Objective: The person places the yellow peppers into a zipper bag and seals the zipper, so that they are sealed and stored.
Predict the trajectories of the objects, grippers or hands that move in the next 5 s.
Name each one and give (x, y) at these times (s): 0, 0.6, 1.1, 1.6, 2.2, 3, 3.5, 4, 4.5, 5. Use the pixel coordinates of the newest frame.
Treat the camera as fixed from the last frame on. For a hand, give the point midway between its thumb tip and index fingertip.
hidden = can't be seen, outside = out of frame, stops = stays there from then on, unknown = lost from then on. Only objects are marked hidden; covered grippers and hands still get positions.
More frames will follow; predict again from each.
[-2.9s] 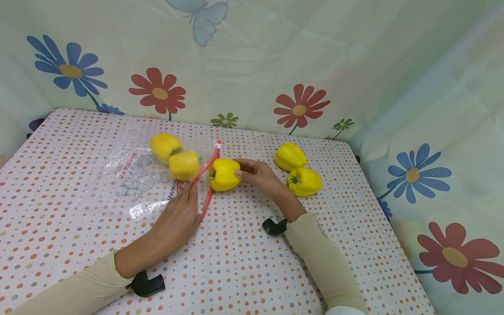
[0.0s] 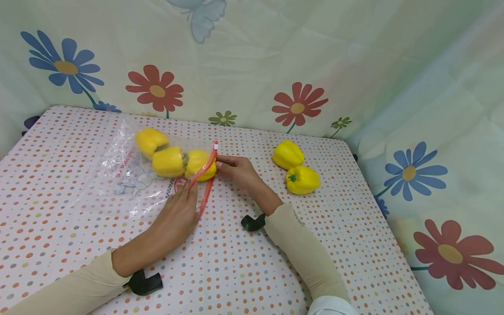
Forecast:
yellow bell pepper: (201, 164) (193, 164) (188, 164) stops
yellow bell pepper: (302, 179) (302, 179) (302, 179) (302, 179) (302, 179) (302, 179) (302, 179) (302, 181) (297, 183) (291, 181)
yellow bell pepper: (169, 162) (160, 163) (155, 164) stops
right hand: (227, 160) (226, 161) (222, 160) (222, 160) (236, 157) (281, 158) (323, 161) (326, 171) (321, 177) (314, 176)

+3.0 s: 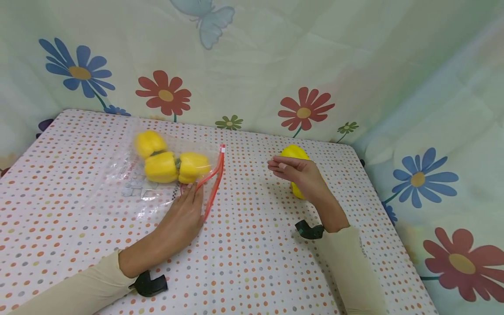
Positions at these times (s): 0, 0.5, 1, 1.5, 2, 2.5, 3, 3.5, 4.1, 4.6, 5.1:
yellow bell pepper: (298, 191) (298, 191) (308, 185) (304, 186) (298, 184) (280, 181) (260, 178) (243, 177) (228, 179) (223, 176) (217, 173)
right hand: (287, 162) (329, 165) (333, 176) (327, 181) (320, 181) (302, 177) (282, 173) (264, 172) (249, 172) (244, 169) (238, 166)

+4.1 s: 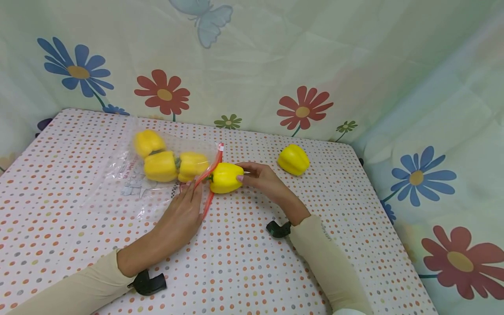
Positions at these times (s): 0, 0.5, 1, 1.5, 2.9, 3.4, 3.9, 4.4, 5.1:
yellow bell pepper: (193, 167) (191, 166) (184, 165) (177, 160) (166, 159) (161, 160) stops
yellow bell pepper: (226, 178) (221, 174) (216, 172) (209, 166) (200, 164) stops
yellow bell pepper: (161, 166) (158, 166) (151, 168) (147, 168) (138, 171) (133, 173) (131, 175) stops
yellow bell pepper: (149, 144) (149, 144) (149, 144) (149, 144) (141, 141) (137, 142) stops
right hand: (247, 171) (242, 168) (237, 165) (232, 162) (232, 161) (229, 162) (227, 163) (227, 164) (247, 155)

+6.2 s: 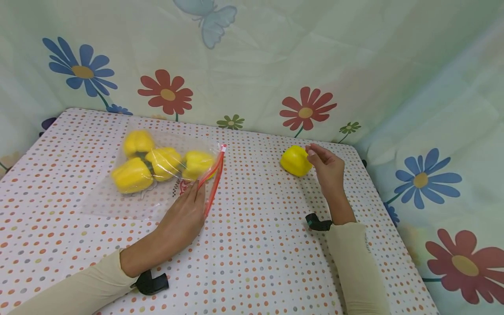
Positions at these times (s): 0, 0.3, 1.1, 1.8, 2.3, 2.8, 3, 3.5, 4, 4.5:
yellow bell pepper: (296, 161) (296, 161) (292, 159) (266, 163) (254, 167) (239, 175) (234, 176) (226, 178) (220, 176) (218, 177)
right hand: (321, 148) (324, 151) (313, 156) (287, 160) (274, 164) (258, 170) (253, 172) (245, 172) (239, 171) (237, 172)

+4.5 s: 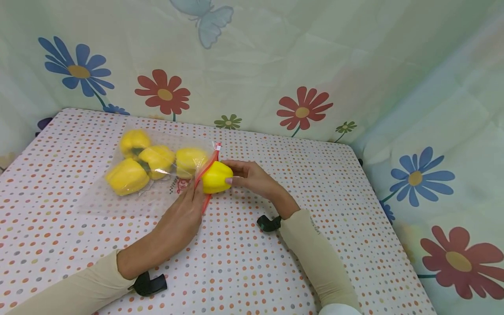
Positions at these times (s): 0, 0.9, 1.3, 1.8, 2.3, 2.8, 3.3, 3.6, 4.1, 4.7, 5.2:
yellow bell pepper: (216, 177) (211, 180) (208, 179) (205, 178) (207, 177) (202, 177) (200, 177) (199, 177) (189, 178) stops

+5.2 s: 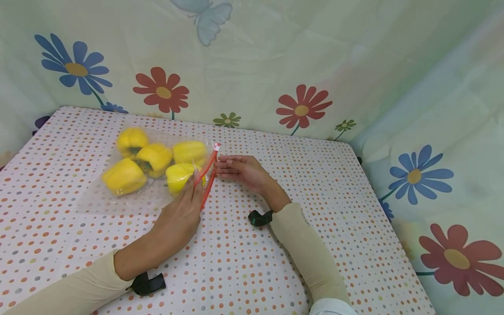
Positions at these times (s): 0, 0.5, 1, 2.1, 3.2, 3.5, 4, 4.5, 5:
left hand: (211, 195) (212, 194) (216, 199) (226, 185) (225, 140) stops
right hand: (233, 161) (237, 147) (230, 147) (232, 143) (231, 139) (231, 140) (229, 137) (229, 143) (227, 153)

